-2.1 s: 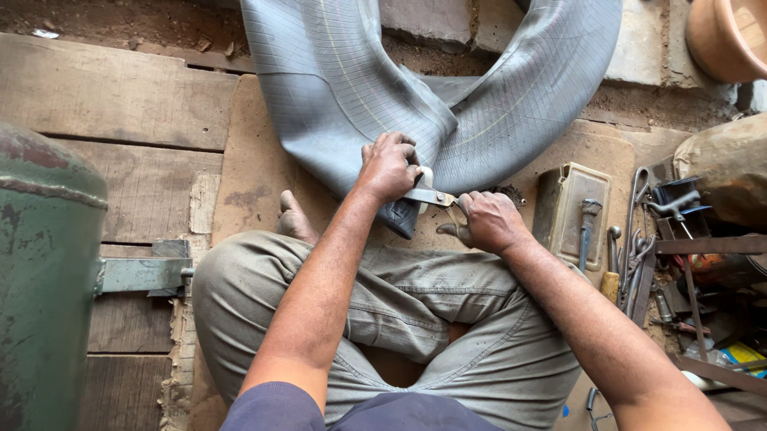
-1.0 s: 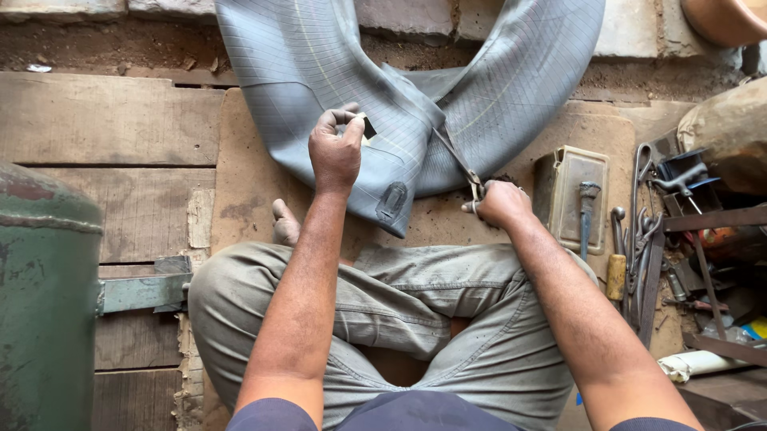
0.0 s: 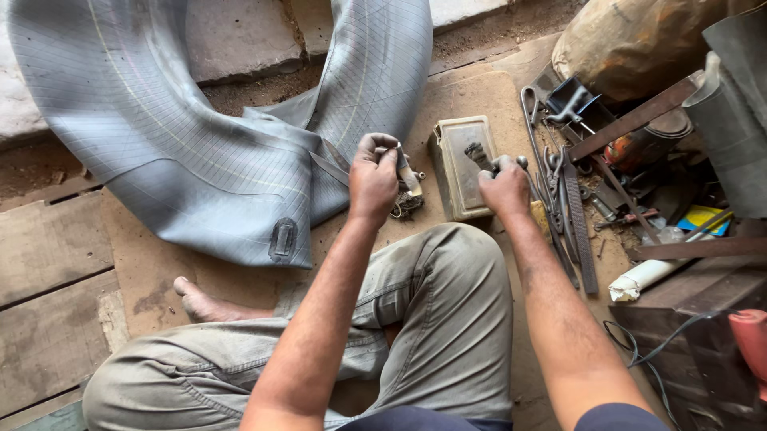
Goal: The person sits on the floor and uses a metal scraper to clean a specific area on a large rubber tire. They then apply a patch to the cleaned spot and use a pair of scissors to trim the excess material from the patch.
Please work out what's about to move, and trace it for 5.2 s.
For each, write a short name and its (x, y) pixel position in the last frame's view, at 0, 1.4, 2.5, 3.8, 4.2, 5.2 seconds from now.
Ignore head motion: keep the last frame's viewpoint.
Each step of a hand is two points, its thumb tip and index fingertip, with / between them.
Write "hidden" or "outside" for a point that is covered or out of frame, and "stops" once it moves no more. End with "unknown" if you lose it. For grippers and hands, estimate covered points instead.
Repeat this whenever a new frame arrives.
metal scissors with brass handles: (404, 177) (404, 177) (404, 177) (404, 177) (404, 177) (376, 195)
small rubber patch piece with pale backing: (401, 165) (291, 242) (276, 230) (281, 232) (266, 235) (246, 221)
thin cream backing strip: hidden (209, 330) (187, 331) (199, 322) (182, 321) (169, 304)
blue-gray tapered metal tool: (484, 164) (487, 186) stops
left hand: (395, 148)/(396, 142) (284, 242)/(284, 221) (264, 233)/(280, 217) (278, 233)/(264, 207) (261, 229)/(243, 199) (243, 217)/(233, 200)
right hand: (484, 174)/(492, 170) (296, 217)/(292, 210) unknown

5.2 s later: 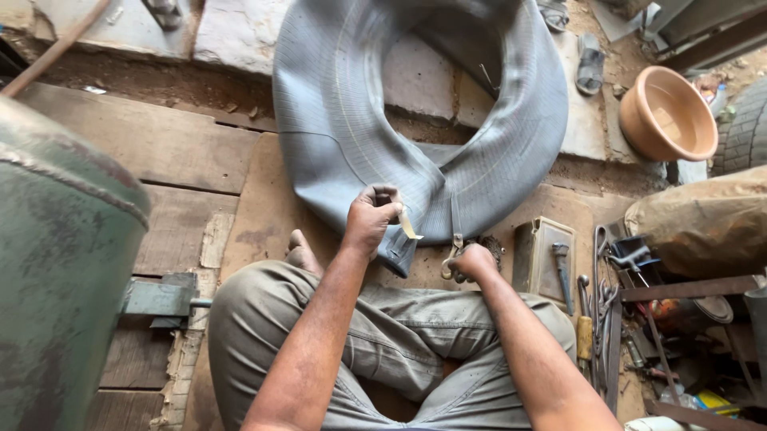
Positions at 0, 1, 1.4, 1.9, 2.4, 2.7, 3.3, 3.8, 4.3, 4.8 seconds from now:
metal scissors with brass handles: (457, 242) (418, 273) (422, 234) (422, 226) (416, 230) (467, 213) stops
small rubber patch piece with pale backing: (398, 208) (406, 206) (409, 209) (410, 211) (405, 204) (393, 192) (385, 182) (400, 191) (412, 202) (415, 208)
thin cream backing strip: (409, 229) hidden hidden hidden (440, 161) (438, 176) (438, 176) (436, 177) hidden hidden
left hand: (400, 204)/(396, 188) (397, 195)/(400, 197) (402, 203)/(399, 204) (405, 205)/(401, 207) (400, 198)/(400, 201) (384, 188)/(384, 190) (384, 179)/(380, 181) (394, 188)/(392, 190) (405, 200)/(399, 188) (417, 207)/(414, 194)
right hand: (448, 263)/(458, 268) (407, 297)/(403, 310) (410, 262)/(405, 277) (410, 259)/(408, 274) (404, 261)/(406, 275) (457, 229)/(447, 251) (468, 239)/(473, 237) (436, 257)/(442, 261) (470, 204)/(470, 195) (426, 213)/(422, 212)

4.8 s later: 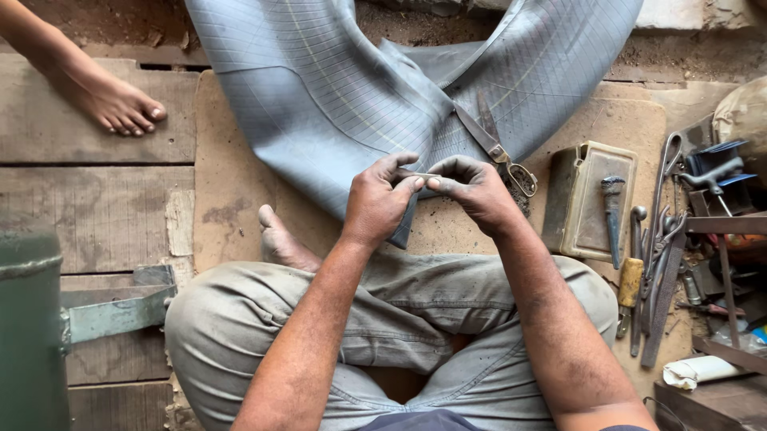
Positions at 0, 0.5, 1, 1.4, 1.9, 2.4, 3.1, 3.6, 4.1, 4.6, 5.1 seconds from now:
large gray rubber inner tube: (394, 111) (394, 111) (394, 111) (394, 111) (394, 111) (394, 111) (394, 111) (414, 123) (376, 108) (380, 129) (384, 130)
metal scissors with brass handles: (497, 153) (497, 153) (497, 153) (497, 153) (497, 153) (497, 153) (497, 153) (497, 153) (497, 153) (482, 156) (514, 147)
small rubber patch piece with pale backing: (417, 175) (422, 177) (426, 178) (429, 174) (478, 201) (620, 212) hidden hidden hidden hidden hidden
blue-gray tapered metal tool: (614, 219) (614, 219) (614, 219) (610, 201) (584, 196) (687, 198) (656, 194) (702, 296) hidden hidden hidden
beige plastic box with hinged lid: (591, 200) (591, 200) (591, 200) (591, 200) (590, 196) (608, 199) (590, 204) stops
left hand: (419, 178)/(415, 156) (418, 178)/(416, 179) (420, 177)/(415, 177) (422, 174)/(414, 172) (474, 202)/(468, 199) (621, 202)/(610, 183) (336, 191)/(297, 172) (378, 216)/(377, 212) (372, 218)/(367, 213) (364, 221)/(367, 216) (383, 227)/(378, 224)
right hand: (433, 181)/(428, 175) (427, 181)/(425, 176) (464, 180)/(465, 166) (595, 212)/(618, 210) (564, 203)/(605, 182) (655, 200)/(669, 205) (634, 207)/(646, 197) (687, 290)/(684, 287) (604, 179)/(608, 169) (467, 157)/(492, 130) (492, 156)/(497, 147)

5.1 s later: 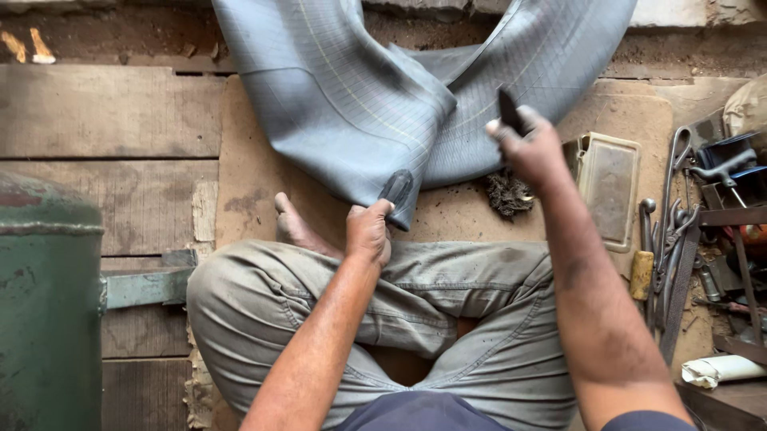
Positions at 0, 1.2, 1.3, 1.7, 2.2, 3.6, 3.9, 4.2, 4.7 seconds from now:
metal scissors with brass handles: (513, 126) (432, 184) (433, 185) (431, 188) (433, 185) (444, 183) stops
right hand: (491, 134)/(497, 127) (403, 178)/(412, 180) (404, 178)/(412, 180) (405, 181)/(412, 181) (404, 179)/(411, 180) (413, 180)/(419, 178) (409, 179)/(414, 176) (406, 177)/(412, 174) (404, 178)/(423, 170)

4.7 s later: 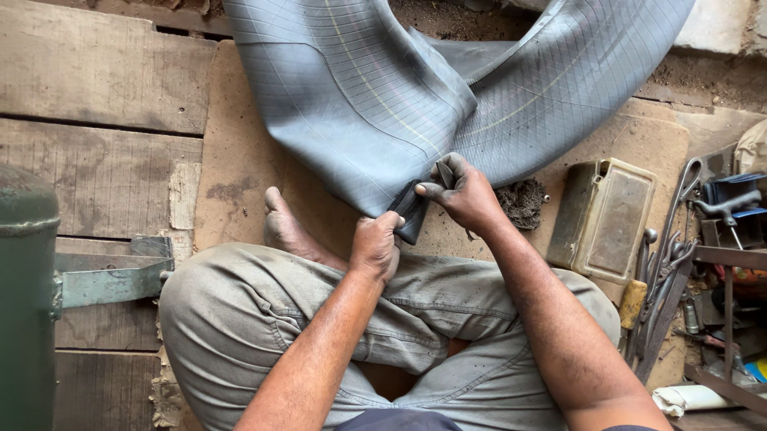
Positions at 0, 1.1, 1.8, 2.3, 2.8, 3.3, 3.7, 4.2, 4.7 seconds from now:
metal scissors with brass handles: (455, 194) (496, 194) (486, 188) (486, 182) (486, 188) (470, 188) (445, 189) stops
right hand: (416, 188)/(438, 180) (446, 155)/(452, 170) (423, 180)/(434, 178) (423, 184)/(436, 182) (419, 178)/(431, 173) (408, 186)/(429, 178) (410, 179)/(425, 185) stops

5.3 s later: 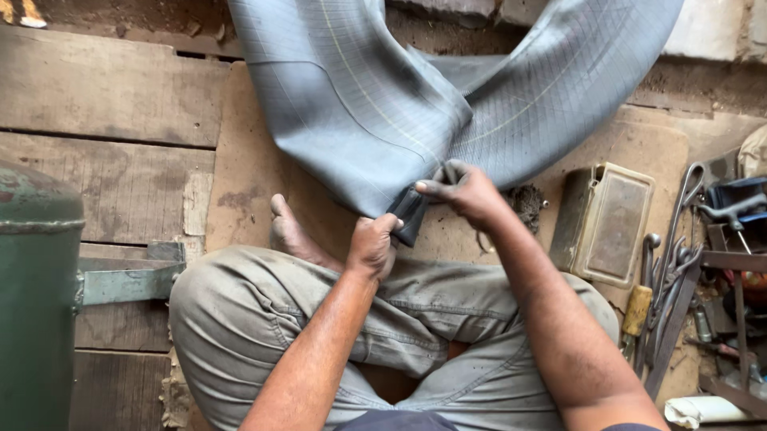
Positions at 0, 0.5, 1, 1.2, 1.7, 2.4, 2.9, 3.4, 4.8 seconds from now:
metal scissors with brass handles: (461, 201) (483, 199) (448, 193) (441, 194) (451, 198) (476, 189) (479, 195) (481, 199) (479, 193)
left hand: (398, 221)/(403, 223) (400, 221)/(404, 216) (385, 204)/(395, 200) (385, 204)/(395, 202) (387, 205)/(397, 204) (390, 204)/(400, 201) (397, 215)/(404, 206) (401, 218)/(408, 208) (393, 207)/(406, 196)
right hand: (417, 190)/(436, 192) (428, 195)/(435, 191) (414, 194)/(415, 187) (410, 197)/(412, 188) (418, 207)/(413, 191) (449, 174)/(451, 170) (477, 210)/(489, 208) (482, 219)/(497, 202) (469, 185)/(493, 171)

